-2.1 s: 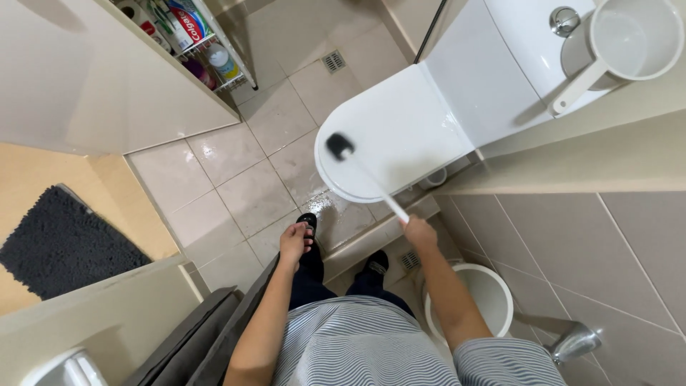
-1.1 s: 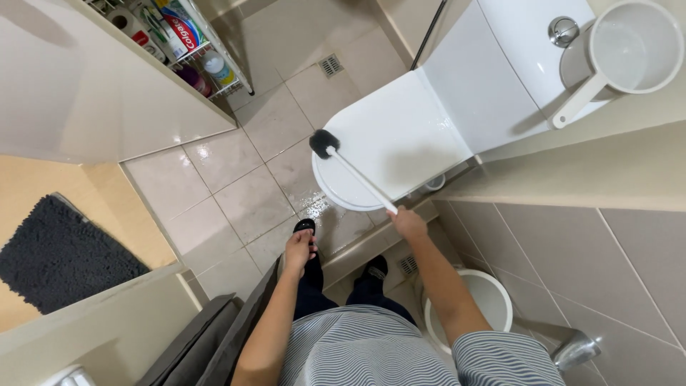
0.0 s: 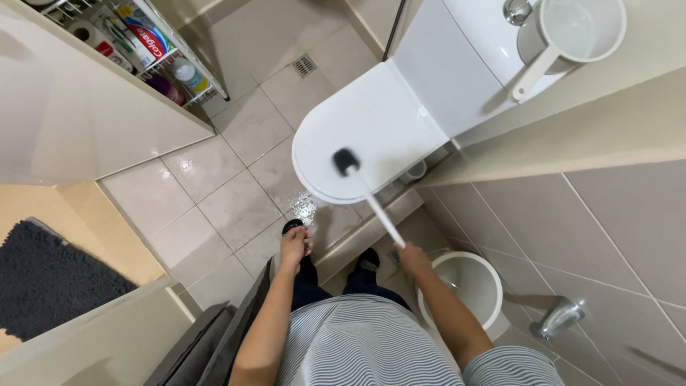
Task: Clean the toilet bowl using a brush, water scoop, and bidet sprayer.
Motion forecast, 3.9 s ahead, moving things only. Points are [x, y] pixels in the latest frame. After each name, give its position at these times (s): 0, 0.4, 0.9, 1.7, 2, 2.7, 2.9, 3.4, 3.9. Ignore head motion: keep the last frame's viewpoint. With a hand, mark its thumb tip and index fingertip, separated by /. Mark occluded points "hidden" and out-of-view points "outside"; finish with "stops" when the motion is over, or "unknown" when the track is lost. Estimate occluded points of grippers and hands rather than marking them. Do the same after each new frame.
toilet brush with white handle and black bristles: [370, 199] [412, 188] [420, 189] [345, 194] [401, 159] [351, 166] [361, 169] [342, 184] [335, 174]
right hand: [396, 244]/[406, 249] [414, 234]/[421, 244] [426, 234]/[432, 246] [372, 234]/[383, 240] [398, 200]/[405, 213] [373, 205]/[384, 213] [393, 208]/[405, 211] [376, 218]/[389, 221] [367, 213]/[380, 216]

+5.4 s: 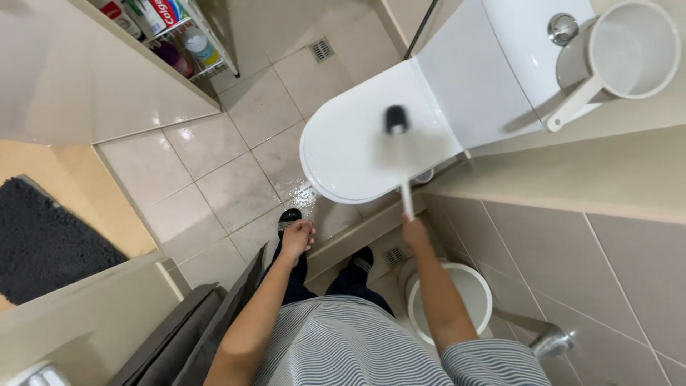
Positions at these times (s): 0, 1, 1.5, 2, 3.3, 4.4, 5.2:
toilet brush with white handle and black bristles: [403, 165] [439, 195] [423, 201] [394, 209] [416, 154] [407, 106] [339, 138]
left hand: [311, 221]/[314, 223] [313, 239]/[305, 214] [317, 235]/[311, 214] [316, 230]/[311, 212] [276, 205]/[273, 182] [287, 207]/[278, 188] [286, 207]/[277, 190]
right hand: [405, 214]/[409, 221] [436, 239]/[439, 252] [434, 250]/[438, 260] [416, 259]/[421, 268] [403, 193]/[401, 209] [401, 154]/[408, 166] [370, 179]/[382, 184]

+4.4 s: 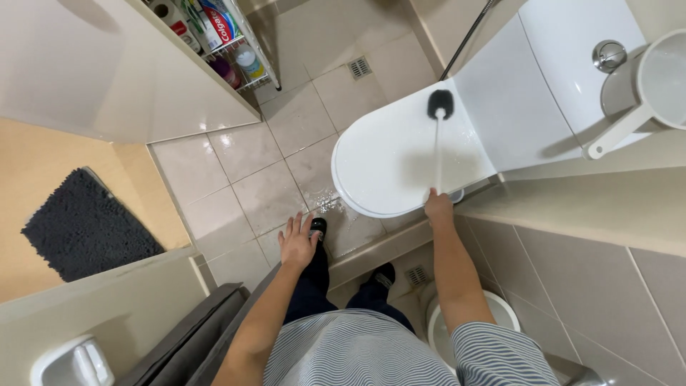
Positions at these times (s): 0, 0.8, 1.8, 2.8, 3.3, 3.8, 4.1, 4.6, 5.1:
toilet brush with white handle and black bristles: [438, 144] [370, 170] [418, 187] [449, 213] [436, 217] [408, 219] [398, 196] [415, 153] [429, 145]
left hand: [317, 233]/[310, 215] [316, 233]/[309, 216] [322, 242]/[315, 227] [326, 244]/[319, 230] [327, 243]/[320, 230] [323, 244]/[315, 231] [319, 243]/[311, 231] [303, 249]/[296, 239] [302, 244]/[295, 234]
right hand: [430, 189]/[436, 201] [398, 211]/[409, 216] [417, 230]/[421, 246] [441, 256]/[439, 270] [437, 265]/[439, 283] [427, 265]/[431, 278] [402, 240]/[406, 252] [412, 198]/[417, 213] [420, 190]/[427, 205]

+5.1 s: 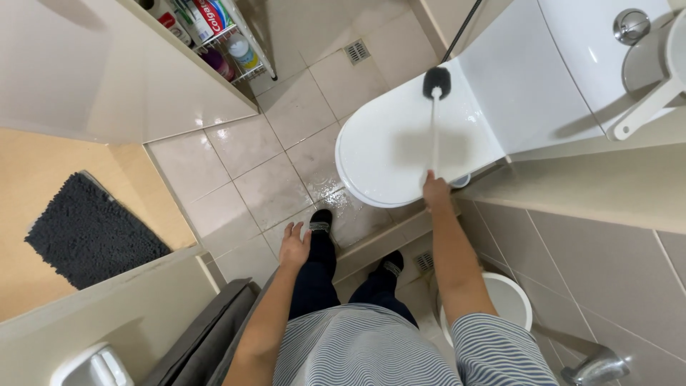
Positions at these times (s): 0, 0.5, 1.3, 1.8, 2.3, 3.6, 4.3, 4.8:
toilet brush with white handle and black bristles: [434, 122] [436, 159] [372, 188] [422, 189] [432, 197] [378, 199] [427, 145] [428, 113]
left hand: [308, 231]/[299, 221] [312, 230]/[303, 221] [321, 233]/[313, 222] [323, 235]/[315, 225] [325, 234]/[318, 223] [322, 228]/[314, 217] [316, 227]/[309, 218] [305, 231]/[298, 221]
right hand: [426, 170]/[433, 185] [435, 207]/[443, 220] [398, 231]/[403, 238] [423, 236]/[426, 248] [428, 247]/[431, 259] [402, 241]/[410, 252] [433, 191]/[435, 209] [432, 160]/[439, 181]

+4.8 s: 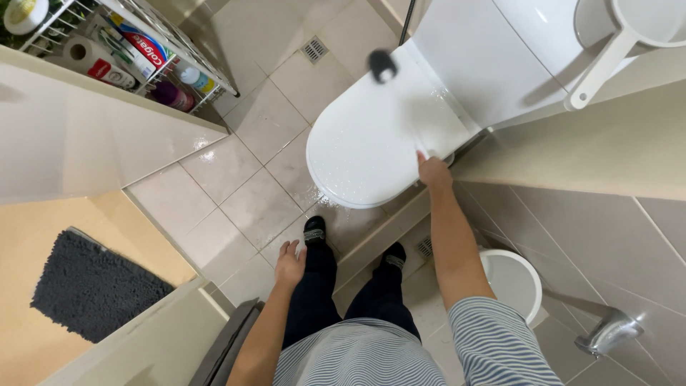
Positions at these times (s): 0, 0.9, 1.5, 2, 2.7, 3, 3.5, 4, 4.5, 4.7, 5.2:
toilet brush with white handle and black bristles: [401, 105] [360, 185] [373, 202] [386, 214] [411, 215] [403, 191] [441, 171] [424, 143] [414, 129] [401, 125] [399, 117]
left hand: [304, 249]/[297, 240] [313, 248]/[305, 238] [315, 249]/[307, 240] [320, 253]/[312, 244] [322, 254]/[313, 244] [318, 255]/[310, 245] [311, 255]/[302, 246] stops
right hand: [415, 152]/[427, 170] [396, 225]/[406, 232] [407, 242]/[416, 250] [413, 255]/[425, 264] [436, 256]/[446, 267] [411, 236]/[415, 250] [434, 207]/[432, 230] [429, 185]/[435, 201] [421, 171]/[431, 188] [407, 171]/[416, 191] [404, 163]/[413, 180]

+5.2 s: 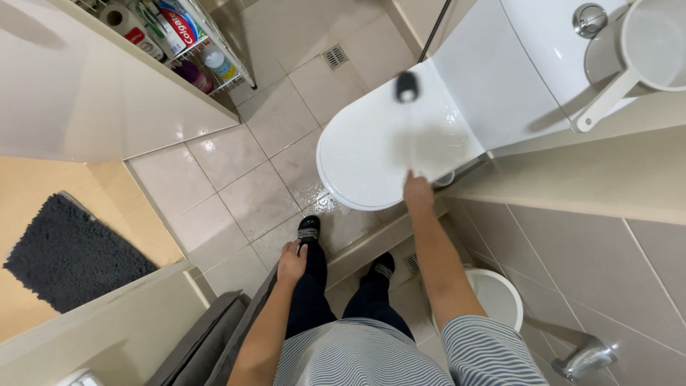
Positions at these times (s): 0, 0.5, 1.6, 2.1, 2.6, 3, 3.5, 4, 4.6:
toilet brush with white handle and black bristles: [409, 127] [364, 153] [363, 198] [400, 192] [400, 189] [392, 192] [380, 196] stops
left hand: [305, 245]/[299, 239] [309, 249]/[301, 243] [315, 265]/[307, 259] [340, 236]/[340, 228] [348, 219]/[348, 211] [347, 223]/[347, 214] [345, 222]/[347, 214] [350, 220]/[347, 212] [354, 220]/[356, 218]
right hand: [409, 171]/[414, 189] [381, 195]/[391, 207] [389, 247]/[398, 254] [405, 253]/[408, 264] [402, 251]/[403, 261] [399, 252]/[401, 263] [394, 256]/[398, 265] [394, 257]/[398, 265] [395, 256]/[396, 260]

